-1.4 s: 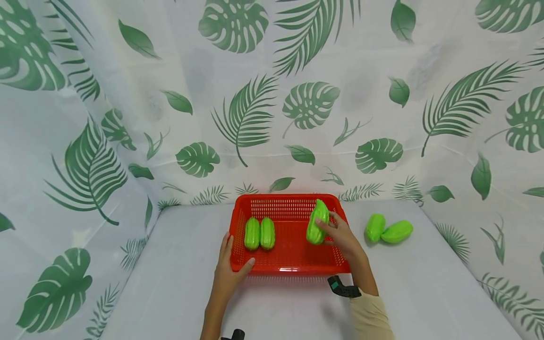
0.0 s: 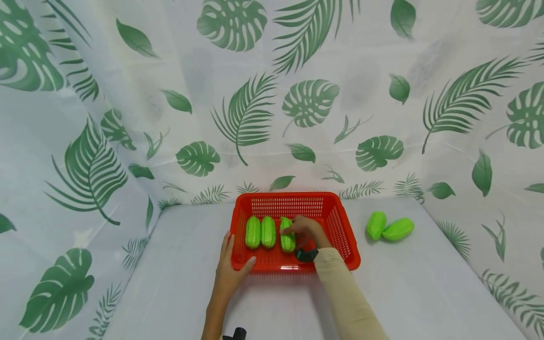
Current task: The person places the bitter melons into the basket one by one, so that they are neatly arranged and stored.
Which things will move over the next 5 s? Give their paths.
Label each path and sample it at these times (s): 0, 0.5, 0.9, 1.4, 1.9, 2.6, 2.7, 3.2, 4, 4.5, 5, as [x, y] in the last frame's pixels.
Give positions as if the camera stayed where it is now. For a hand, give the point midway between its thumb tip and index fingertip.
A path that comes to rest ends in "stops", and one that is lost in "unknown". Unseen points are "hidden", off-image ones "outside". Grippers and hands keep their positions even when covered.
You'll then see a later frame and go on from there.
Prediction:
right hand: [293, 229] [291, 228] [292, 230] [290, 230] [293, 229] [293, 229] [292, 230] [294, 226] [312, 207] [364, 205] [408, 227]

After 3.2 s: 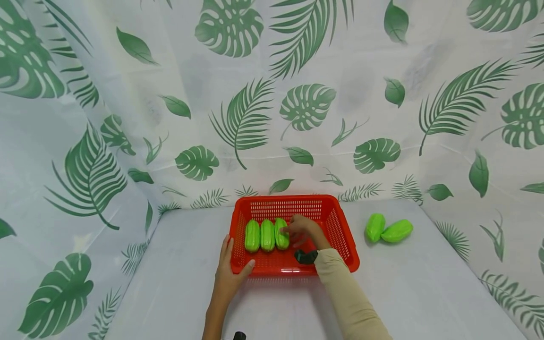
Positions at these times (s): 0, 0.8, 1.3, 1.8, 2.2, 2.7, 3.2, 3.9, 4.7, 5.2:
green bitter melon: [397, 231] [397, 231] [397, 231] [397, 231] [397, 231] [394, 232] [395, 236] [398, 241] [415, 227] [415, 232]
right hand: [293, 229] [311, 210] [362, 207] [406, 228] [418, 235] [412, 229] [410, 234] [412, 240] [421, 230] [422, 227]

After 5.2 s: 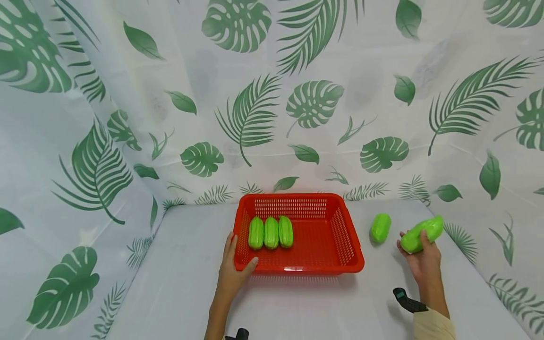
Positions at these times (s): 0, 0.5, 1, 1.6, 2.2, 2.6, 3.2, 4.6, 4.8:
green bitter melon: [422, 234] [407, 227] [393, 220] [372, 210] [349, 210] [331, 214] [316, 219] [302, 234] [301, 234]

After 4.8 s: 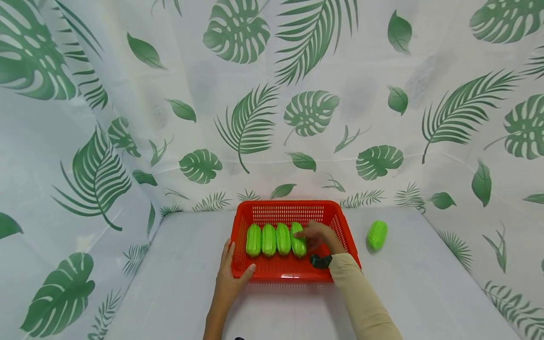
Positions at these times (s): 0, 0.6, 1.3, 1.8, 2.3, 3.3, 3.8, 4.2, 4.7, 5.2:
right hand: [306, 237] [308, 234] [309, 237] [309, 236] [312, 230] [407, 236] [390, 244] [386, 240] stops

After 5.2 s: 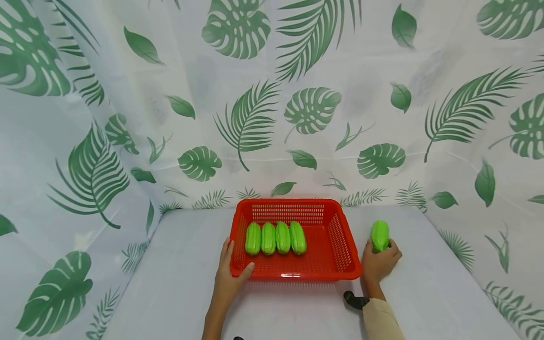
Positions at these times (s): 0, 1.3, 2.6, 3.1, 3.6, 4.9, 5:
green bitter melon: [380, 236] [403, 235] [401, 240] [376, 217] [342, 203] [318, 234] [317, 236]
right hand: [390, 239] [420, 239] [415, 233] [390, 214] [355, 200] [327, 234] [326, 235]

